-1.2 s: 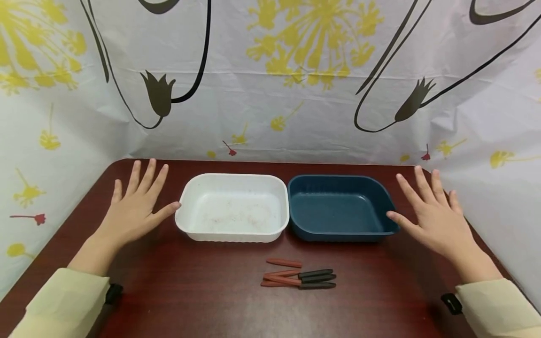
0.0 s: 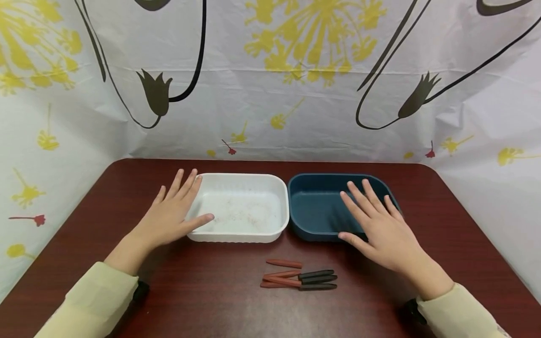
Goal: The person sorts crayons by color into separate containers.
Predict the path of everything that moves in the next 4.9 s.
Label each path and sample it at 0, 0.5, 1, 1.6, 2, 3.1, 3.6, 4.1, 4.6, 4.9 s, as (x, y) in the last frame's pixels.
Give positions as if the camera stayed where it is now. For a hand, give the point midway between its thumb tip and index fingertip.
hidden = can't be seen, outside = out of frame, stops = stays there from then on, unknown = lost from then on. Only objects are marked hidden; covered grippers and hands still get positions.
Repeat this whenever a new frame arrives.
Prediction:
red crayon: (284, 264) (284, 264) (284, 264) (284, 264) (284, 264) (277, 269) (269, 269) (258, 247) (255, 207) (251, 202)
right hand: (345, 214) (321, 225) (299, 240) (287, 262) (282, 263) (286, 268) (276, 267) (267, 248) (264, 212) (258, 204)

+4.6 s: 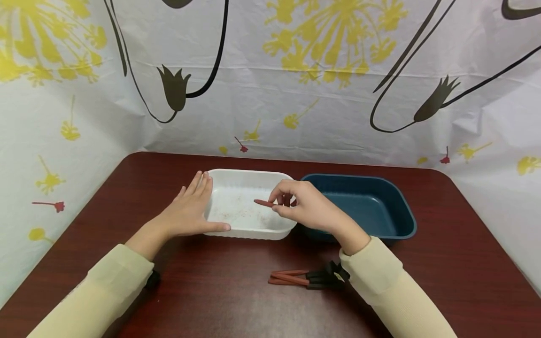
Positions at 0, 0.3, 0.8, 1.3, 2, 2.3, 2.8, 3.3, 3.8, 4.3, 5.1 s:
red crayon: (268, 204) (263, 199) (254, 208) (254, 213) stops
red crayon: (291, 279) (291, 279) (291, 279) (291, 279) (291, 279) (291, 279) (291, 279) (282, 276) (283, 275) (281, 271) (261, 242)
right hand: (276, 209) (270, 202) (262, 207) (259, 208) (274, 207) (285, 220) (289, 250) (287, 277) (290, 276) (285, 271) (266, 245)

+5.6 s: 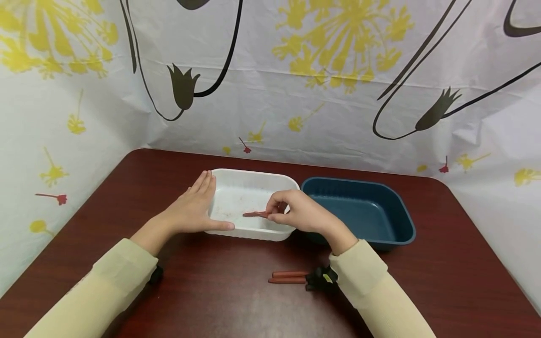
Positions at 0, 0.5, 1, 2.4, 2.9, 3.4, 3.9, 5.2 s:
red crayon: (290, 274) (290, 274) (290, 274) (290, 274) (290, 274) (290, 274) (288, 273) (276, 258)
right hand: (273, 219) (267, 218) (266, 222) (280, 213) (295, 230) (294, 258) (294, 273) (283, 260)

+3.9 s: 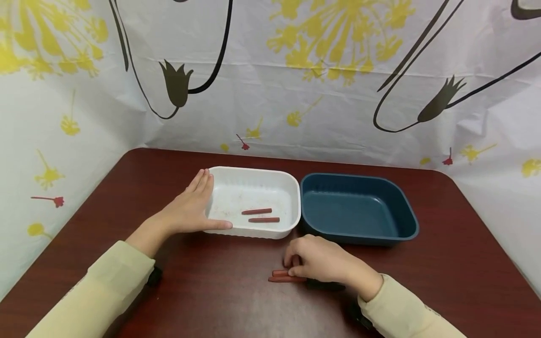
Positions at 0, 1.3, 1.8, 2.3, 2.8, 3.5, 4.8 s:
red crayon: (287, 272) (274, 259) (260, 234) (257, 210) (256, 206) (258, 216) (261, 215)
right hand: (293, 272) (281, 259) (267, 236) (263, 214) (261, 208) (263, 216) (278, 223)

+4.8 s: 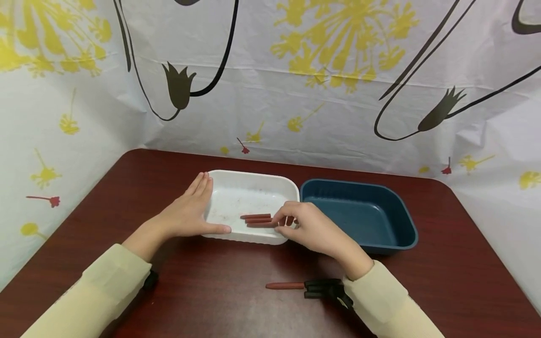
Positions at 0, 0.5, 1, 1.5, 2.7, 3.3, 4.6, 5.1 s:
red crayon: (285, 285) (285, 285) (285, 285) (281, 285) (270, 274) (260, 259) (252, 214) (256, 219)
right hand: (277, 228) (281, 256) (284, 277) (287, 289) (273, 276) (260, 260) (254, 217) (259, 217)

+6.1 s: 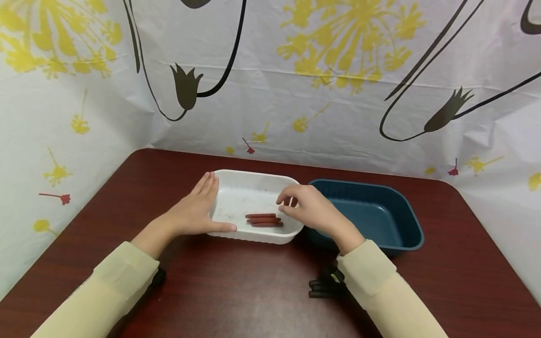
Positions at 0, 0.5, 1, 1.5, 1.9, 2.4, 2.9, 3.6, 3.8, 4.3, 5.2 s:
right hand: (283, 208) (323, 205) (371, 201) (410, 223) (407, 231) (405, 230) stops

